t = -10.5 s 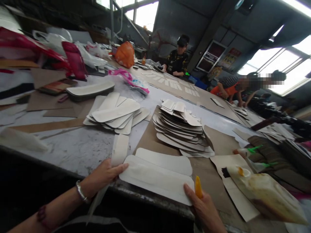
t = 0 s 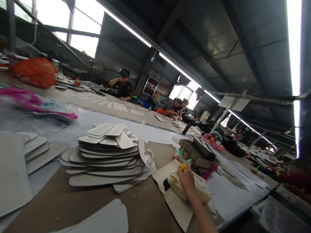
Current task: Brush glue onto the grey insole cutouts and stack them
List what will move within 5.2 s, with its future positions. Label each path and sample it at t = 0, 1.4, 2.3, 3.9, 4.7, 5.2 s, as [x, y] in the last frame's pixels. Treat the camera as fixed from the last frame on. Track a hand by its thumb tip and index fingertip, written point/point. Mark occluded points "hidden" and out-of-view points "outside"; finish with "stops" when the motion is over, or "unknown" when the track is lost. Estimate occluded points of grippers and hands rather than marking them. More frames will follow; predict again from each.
yellow-handled glue brush: [183, 168] outside outside hidden hidden outside
grey insole cutout: [100, 223] hidden outside hidden hidden [124, 213]
right hand: [180, 168]/[179, 169] outside outside unknown

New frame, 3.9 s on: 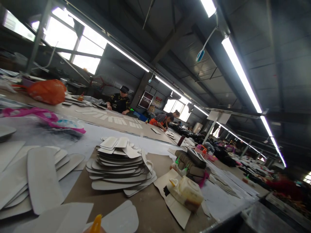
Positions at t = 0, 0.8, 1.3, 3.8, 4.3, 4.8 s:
yellow-handled glue brush: hidden hidden [153, 207] [113, 221] [129, 212] [120, 215]
grey insole cutout: hidden hidden [146, 194] outside outside outside

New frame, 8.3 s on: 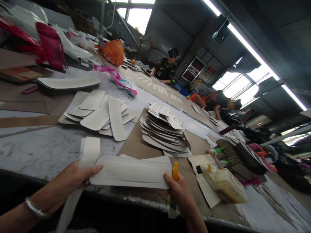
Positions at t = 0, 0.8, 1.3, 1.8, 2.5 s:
yellow-handled glue brush: [175, 180] [175, 166] [175, 158] [173, 161] [147, 168]
grey insole cutout: [131, 172] [141, 180] [136, 161] [132, 164] [132, 169]
long white fabric strips: [89, 154] [92, 160] [88, 145] [92, 152] [92, 156]
left hand: [107, 164]/[100, 172] [109, 167]/[108, 171] [102, 152]/[102, 158] [106, 162]/[103, 171] [107, 168]/[102, 174]

